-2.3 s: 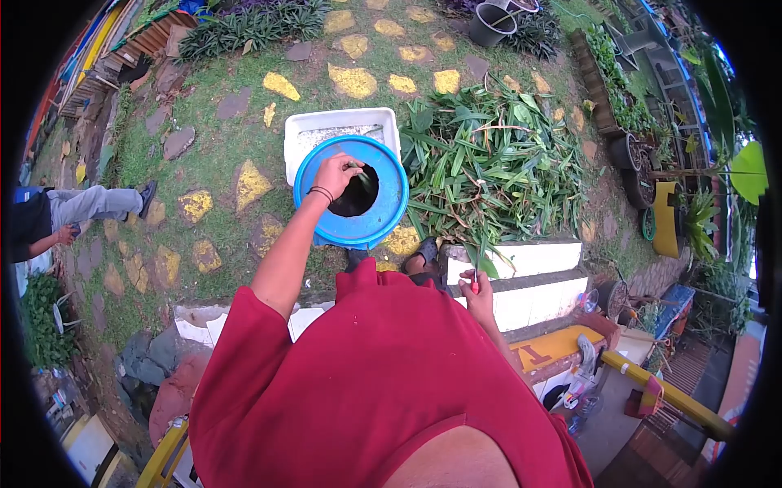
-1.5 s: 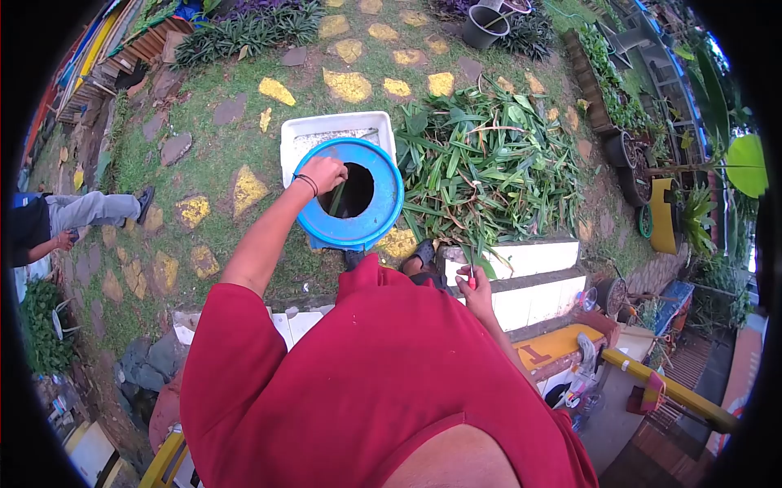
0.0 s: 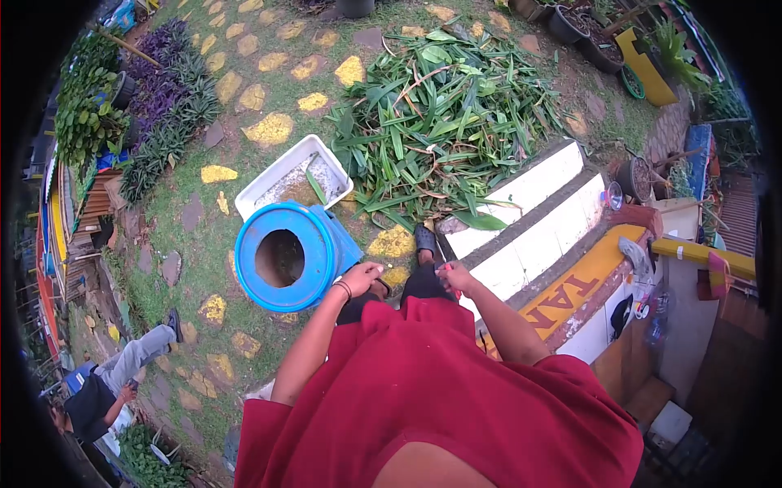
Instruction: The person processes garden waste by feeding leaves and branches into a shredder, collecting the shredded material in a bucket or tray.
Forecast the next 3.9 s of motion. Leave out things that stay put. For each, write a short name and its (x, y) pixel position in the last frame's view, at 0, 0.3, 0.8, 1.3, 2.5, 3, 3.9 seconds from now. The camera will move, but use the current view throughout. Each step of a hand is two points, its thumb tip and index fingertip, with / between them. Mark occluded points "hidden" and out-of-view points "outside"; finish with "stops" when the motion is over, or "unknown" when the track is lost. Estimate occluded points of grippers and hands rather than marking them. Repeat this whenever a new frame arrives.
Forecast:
red-handled scissors: (446, 271) (429, 253) (412, 267) (409, 258) (434, 218) (425, 204) (470, 173)
bunch of dry brown and green leaves: hidden (438, 157) (438, 157) (444, 170) (403, 180) (407, 178) (414, 174)
left hand: (382, 269)/(382, 268) (405, 223)/(397, 222) (442, 168)/(419, 162) (434, 184)/(428, 183) (394, 203)/(394, 209) (401, 204)/(400, 205) (401, 197)/(402, 203)
right hand: (436, 271)/(439, 271) (421, 255)/(422, 257) (405, 267)/(404, 268) (402, 255)/(402, 259) (432, 222)/(429, 217) (421, 206)/(427, 208) (467, 162)/(466, 170)

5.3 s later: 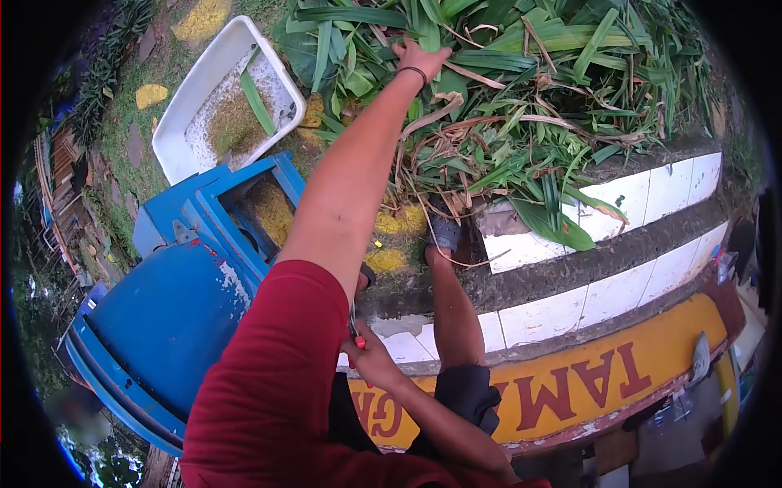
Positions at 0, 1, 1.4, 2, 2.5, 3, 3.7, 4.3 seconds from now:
red-handled scissors: (357, 337) (345, 325) (347, 321) (421, 302) (507, 275) (473, 248) (452, 261) (510, 331)
tangle of thin leafy stems: hidden hidden (450, 20) (501, 223) (452, 175) (423, 228) (406, 256) (372, 374)
large broad dark green leaf: hidden hidden hidden (453, 158) (373, 68) (375, 124) (366, 148) (366, 148)
left hand: (452, 52)/(401, 34) (398, 4)/outside (464, 29)/(442, 15) (520, 231)/(498, 224) (444, 188)/(424, 183) (431, 262)/(424, 250) (402, 263)/(396, 251) (363, 420)/(375, 404)
right hand: (337, 337)/(338, 331) (329, 329)/(334, 325) (330, 323)/(335, 321) (341, 336)/(345, 333) (483, 286)/(481, 268) (459, 265)/(487, 266) (424, 266)/(442, 267) (482, 328)/(503, 326)

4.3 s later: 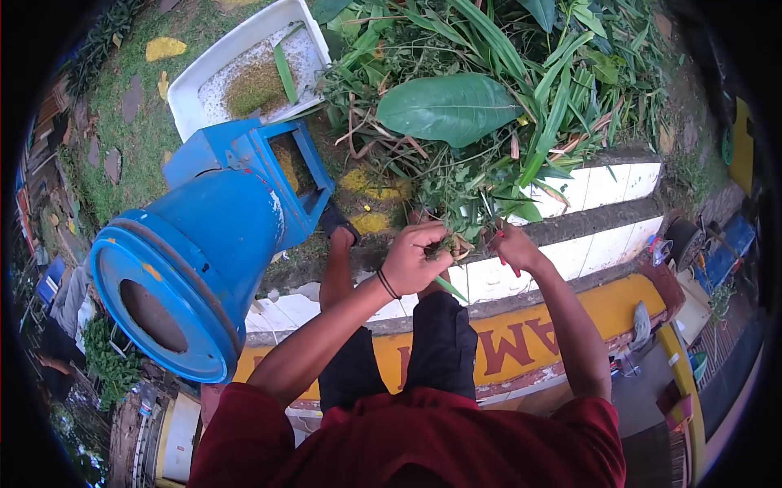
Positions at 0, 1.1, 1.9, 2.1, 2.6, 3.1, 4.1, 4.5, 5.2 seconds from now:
red-handled scissors: (500, 234) (481, 252) (468, 273) (470, 259) (484, 302) (428, 395) (393, 459) (390, 462) (408, 470)
tangle of thin leafy stems: (455, 220) (420, 283) (383, 323) (363, 336) (142, 487) (110, 430) (134, 304) (133, 372) (125, 379)
left hand: (446, 254)/(452, 243) (406, 330)/(411, 317) (366, 354)/(375, 355) (356, 360)/(366, 363) (117, 452)/(136, 466) (104, 418)/(109, 421) (180, 331)/(173, 310) (144, 373)/(128, 334) (72, 325)/(67, 313)
right hand: (485, 229)/(493, 236) (482, 265)/(481, 252) (458, 280)/(476, 278) (461, 269)/(475, 260) (472, 320)/(496, 299) (421, 411)/(451, 385) (379, 465)/(400, 455) (376, 467)/(397, 457) (390, 476)/(412, 466)

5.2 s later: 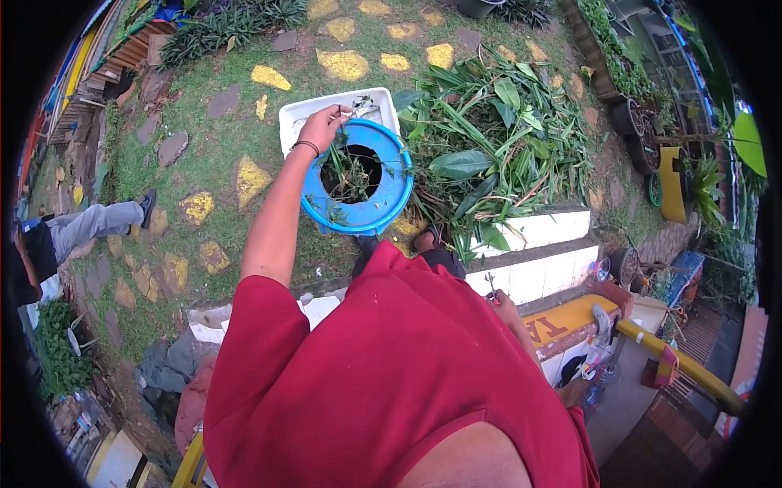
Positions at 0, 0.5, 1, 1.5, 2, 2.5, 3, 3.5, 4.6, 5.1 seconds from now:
red-handled scissors: (492, 290) (484, 280) (486, 287) (490, 287) (488, 289) (489, 284) (486, 282) (486, 282) (513, 223) (509, 179)
left hand: (341, 121)/(346, 115) (350, 188)/(356, 183) (324, 185)/(325, 170) (326, 186)/(336, 187) (349, 176)/(352, 162) (314, 195)/(303, 175) (320, 206)/(302, 175) (321, 206)/(304, 175) (483, 173)/(483, 151) (470, 171)/(473, 151)
right hand: (483, 299)/(491, 299) (475, 287)/(483, 286) (477, 291)/(484, 293) (482, 291)/(489, 292) (479, 293)/(485, 297) (481, 288)/(487, 290) (478, 287)/(485, 289) (478, 286)/(484, 289) (509, 213)/(507, 220) (503, 170)/(503, 178)

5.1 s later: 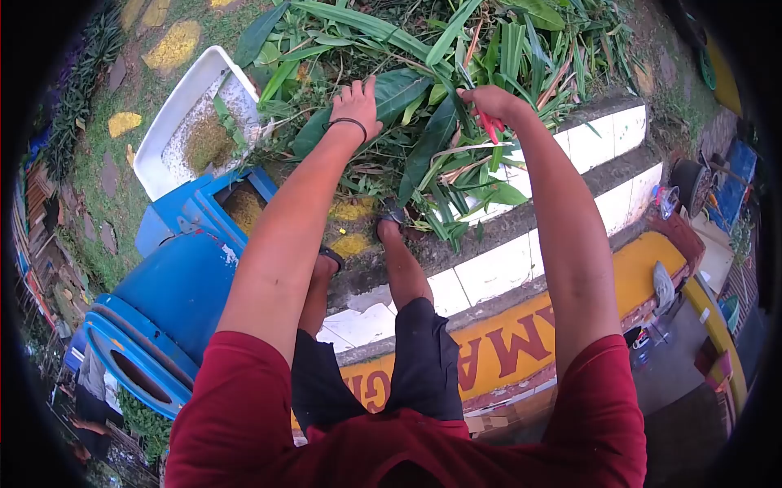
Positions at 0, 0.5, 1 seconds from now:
red-handled scissors: (481, 110) (477, 98) (518, 209)
large broad dark green leaf: (373, 104) (343, 132) (271, 204)
left hand: (379, 125)/(370, 77) (364, 129)/(370, 114) (255, 275)/(258, 251)
right hand: (458, 94)/(471, 108) (451, 84)/(466, 99) (499, 196)/(510, 215)

